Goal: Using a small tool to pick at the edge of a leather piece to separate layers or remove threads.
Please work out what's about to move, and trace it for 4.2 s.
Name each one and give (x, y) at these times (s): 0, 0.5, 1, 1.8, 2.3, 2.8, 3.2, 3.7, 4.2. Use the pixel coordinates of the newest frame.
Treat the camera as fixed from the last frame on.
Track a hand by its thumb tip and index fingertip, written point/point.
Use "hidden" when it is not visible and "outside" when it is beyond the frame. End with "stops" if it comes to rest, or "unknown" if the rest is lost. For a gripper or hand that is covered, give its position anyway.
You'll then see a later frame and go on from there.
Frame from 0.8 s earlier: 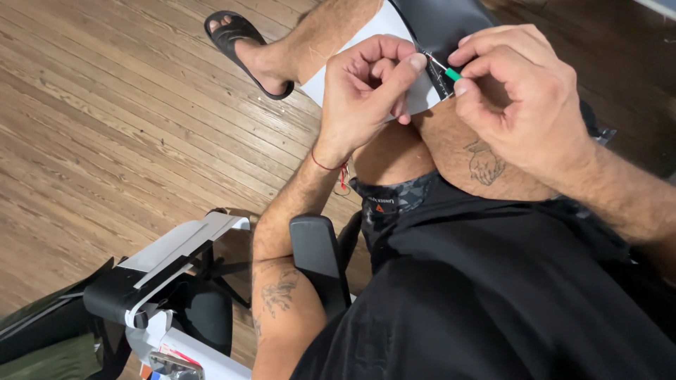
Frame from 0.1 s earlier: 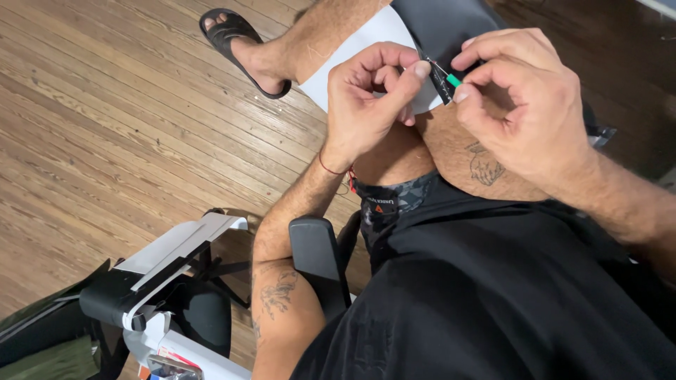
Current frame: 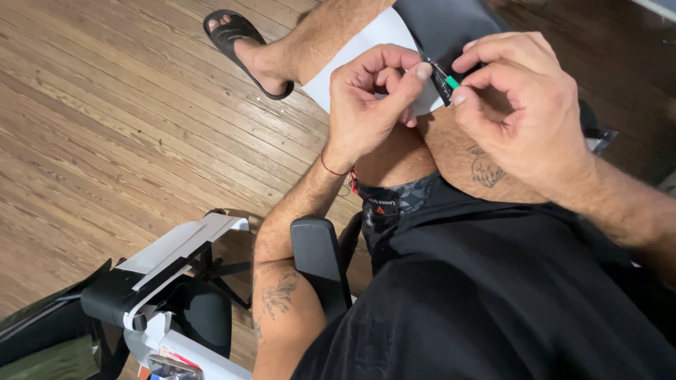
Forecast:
green-handled seam ripper: (449, 80) (443, 76) (439, 73) (459, 70) (451, 51) (450, 67) (443, 62) (446, 63) (447, 68)
black and white stitched leather piece: (412, 45) (409, 45) (405, 47) (407, 45) (416, 31) (414, 41) stops
left hand: (424, 69)/(423, 70) (423, 69)/(421, 69) (421, 70)/(422, 72) (417, 65)/(415, 70) (423, 45)/(424, 58) (422, 59)/(428, 58) (421, 62)/(428, 58) (426, 63)/(432, 58) (428, 69)/(433, 64)
right hand: (459, 82)/(464, 91) (449, 83)/(456, 86) (441, 80)/(455, 86) (461, 79)/(472, 77) (449, 61)/(470, 67) (450, 75)/(475, 83) (445, 69)/(467, 78) (446, 73)/(463, 76) (449, 78)/(464, 80)

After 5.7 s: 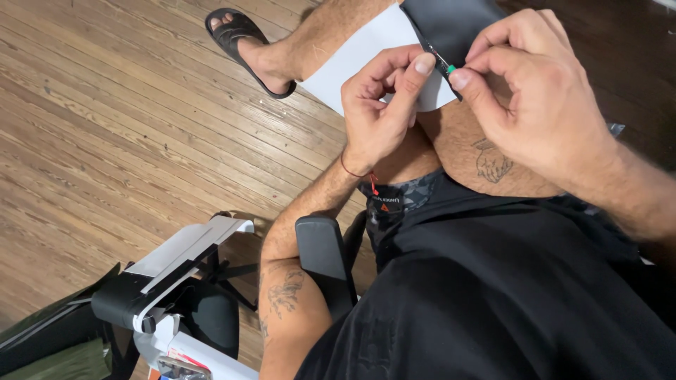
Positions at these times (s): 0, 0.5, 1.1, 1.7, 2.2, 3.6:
green-handled seam ripper: (450, 69) (442, 64) (431, 59) (425, 55) (451, 40) (435, 62)
black and white stitched leather piece: (417, 41) (412, 44) (405, 48) (407, 44) (415, 37) (409, 46)
left hand: (423, 63)/(430, 63) (420, 65)/(429, 63) (417, 71)/(425, 71) (403, 50)/(403, 47) (412, 45)/(415, 43) (406, 58)/(409, 59)
right hand: (454, 74)/(470, 79) (442, 65)/(459, 73) (434, 60)/(448, 67) (430, 62)/(448, 62) (457, 43)/(459, 45) (441, 70)/(448, 68)

